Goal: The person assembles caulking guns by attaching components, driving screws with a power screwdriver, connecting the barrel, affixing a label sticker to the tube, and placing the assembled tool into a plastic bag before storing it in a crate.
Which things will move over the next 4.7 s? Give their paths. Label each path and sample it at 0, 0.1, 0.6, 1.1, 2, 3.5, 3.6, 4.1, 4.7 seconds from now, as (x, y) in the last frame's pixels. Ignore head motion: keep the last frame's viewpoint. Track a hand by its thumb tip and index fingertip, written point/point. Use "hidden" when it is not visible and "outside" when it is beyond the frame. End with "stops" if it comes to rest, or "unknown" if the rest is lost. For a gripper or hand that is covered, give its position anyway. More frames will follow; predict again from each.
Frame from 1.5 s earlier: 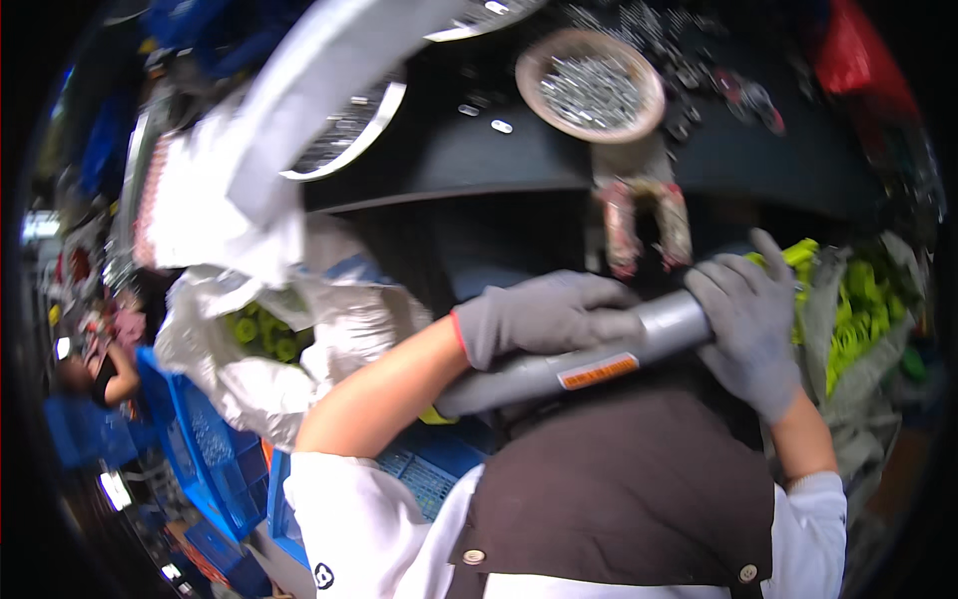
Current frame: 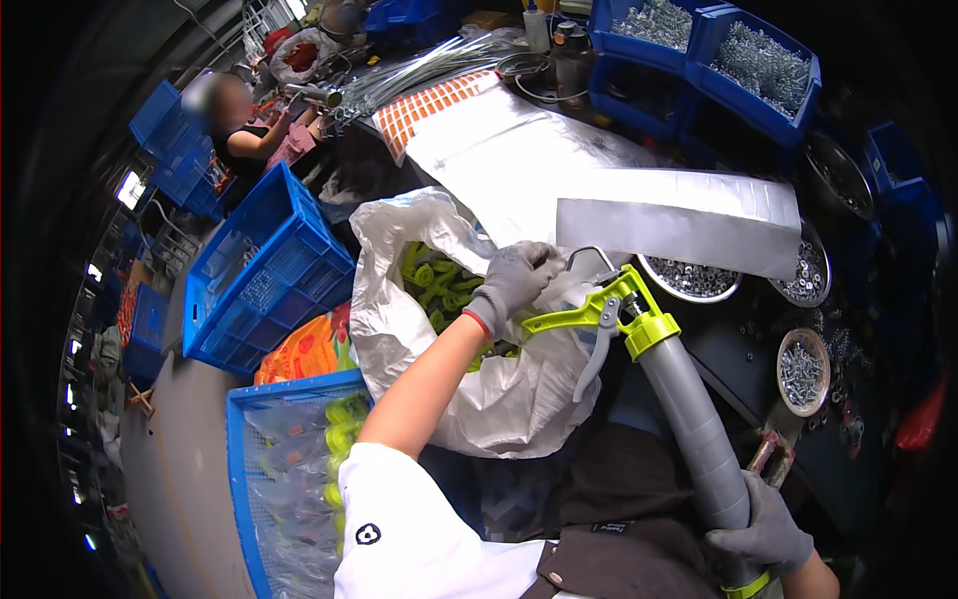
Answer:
gray and green caulking gun: (681, 397) (679, 393) (662, 379) (646, 340) (552, 310) outside outside (309, 455) (299, 420)
clear plastic bag: (516, 187) (512, 185) (510, 180) (490, 160) (438, 185) (265, 594) outside (277, 450) (291, 415)
left hand: (555, 267)/(552, 261) (548, 258)/(544, 251) (542, 244)/(537, 247) (520, 220)/(513, 207) (461, 192)/(443, 181) (221, 561)/(229, 555) (222, 569)/(230, 564) (257, 414)/(266, 411) (325, 360)/(296, 358)
right hand: (707, 543)/(730, 473) (708, 538)/(727, 470) (697, 516)/(716, 450) (712, 469)/(698, 416) (603, 443)/(639, 367) (642, 374)/(618, 367) (638, 380)/(614, 372) (704, 431)/(691, 417) (785, 440)/(792, 419)

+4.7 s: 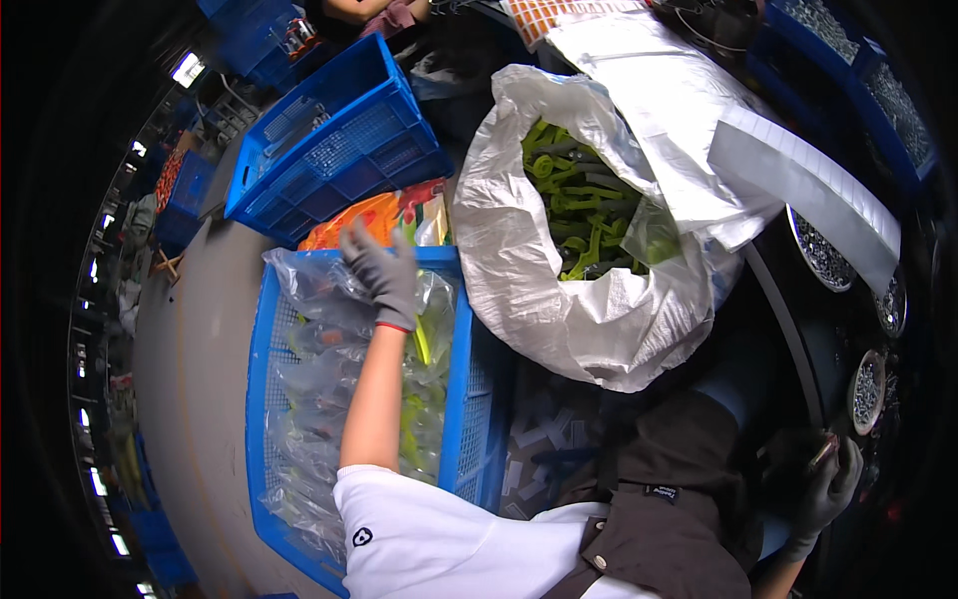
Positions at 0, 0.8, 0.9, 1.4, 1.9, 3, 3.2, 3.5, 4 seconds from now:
green caulking gun handle with gray trigger: hidden (577, 198) (700, 306) (830, 420) (903, 327) (922, 342) (922, 353) (922, 353) (918, 336)
left hand: (402, 234)/(368, 226) (591, 237)/(571, 153) (689, 358)/(692, 264) (834, 468)/(858, 428) (913, 349)/(889, 338) (912, 358)/(925, 334) (909, 361)/(929, 342) (911, 363)/(928, 344) (912, 347)/(920, 325)
right hand: (830, 458)/(841, 440) (790, 465)/(822, 441) (783, 453)/(806, 435) (821, 472)/(828, 444) (877, 350)/(882, 350) (913, 386)/(915, 384) (917, 377)/(901, 366) (910, 375)/(907, 372) (891, 399)/(897, 395)

